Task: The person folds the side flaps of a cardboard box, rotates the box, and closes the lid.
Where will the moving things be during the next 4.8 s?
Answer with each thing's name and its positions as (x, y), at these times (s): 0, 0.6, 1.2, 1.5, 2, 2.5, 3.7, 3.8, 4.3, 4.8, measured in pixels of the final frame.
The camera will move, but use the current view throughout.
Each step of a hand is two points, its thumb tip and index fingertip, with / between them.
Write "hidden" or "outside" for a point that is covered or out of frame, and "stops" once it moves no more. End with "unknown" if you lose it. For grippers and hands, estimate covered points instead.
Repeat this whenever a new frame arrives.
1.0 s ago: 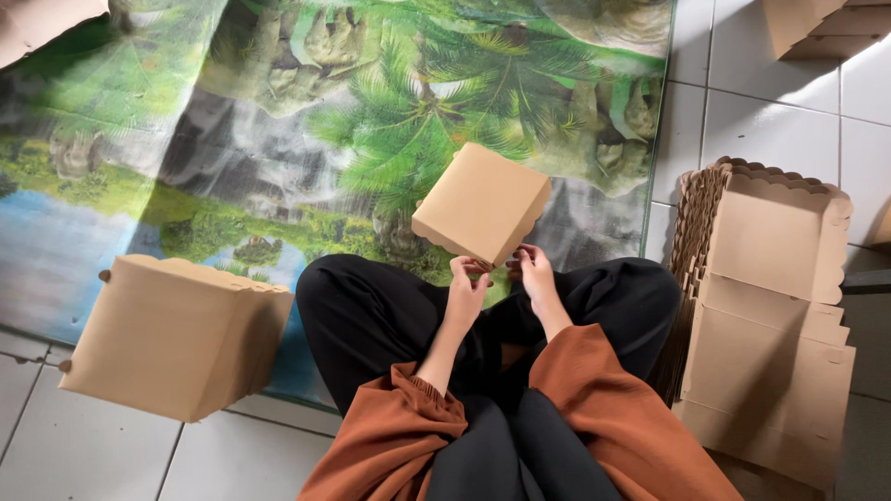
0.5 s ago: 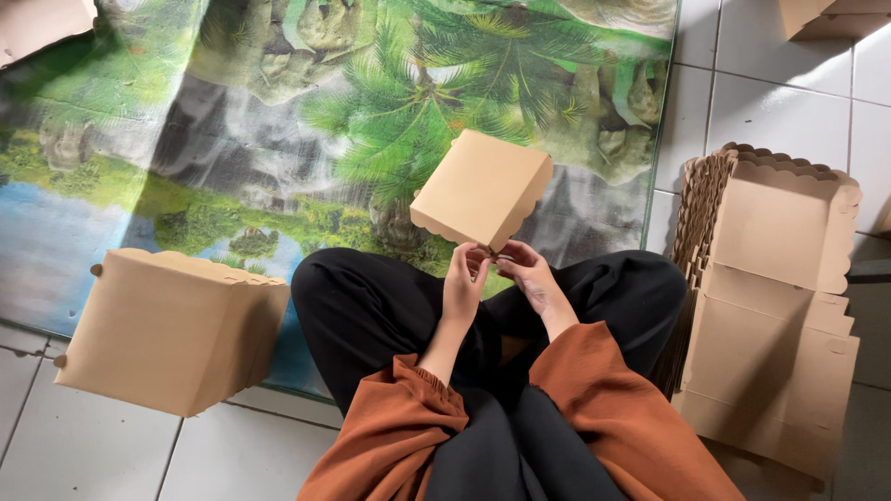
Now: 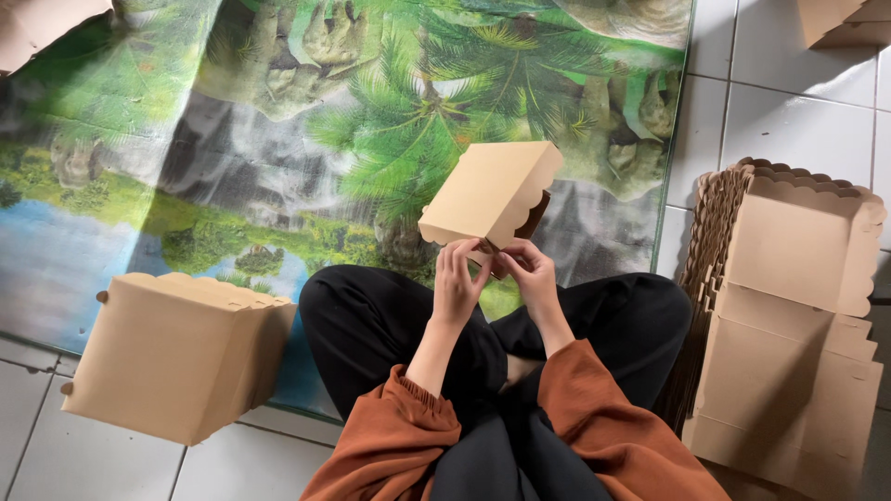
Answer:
left hand: (489, 258)/(477, 243) (499, 248)/(480, 232) (468, 252)/(473, 246) (477, 252)/(481, 248) (484, 254)/(480, 255) (481, 256)/(478, 258) (484, 261)/(480, 266) (486, 262)/(481, 266) (485, 268)/(475, 275) (480, 267)/(481, 269)
right hand: (494, 254)/(496, 251) (505, 240)/(505, 234) (499, 251)/(499, 248) (501, 252)/(502, 247) (500, 257)/(501, 255) (500, 261)/(500, 260) (502, 262)/(499, 261) (496, 264)/(497, 257) (493, 258)/(492, 260) (494, 265)/(497, 265)

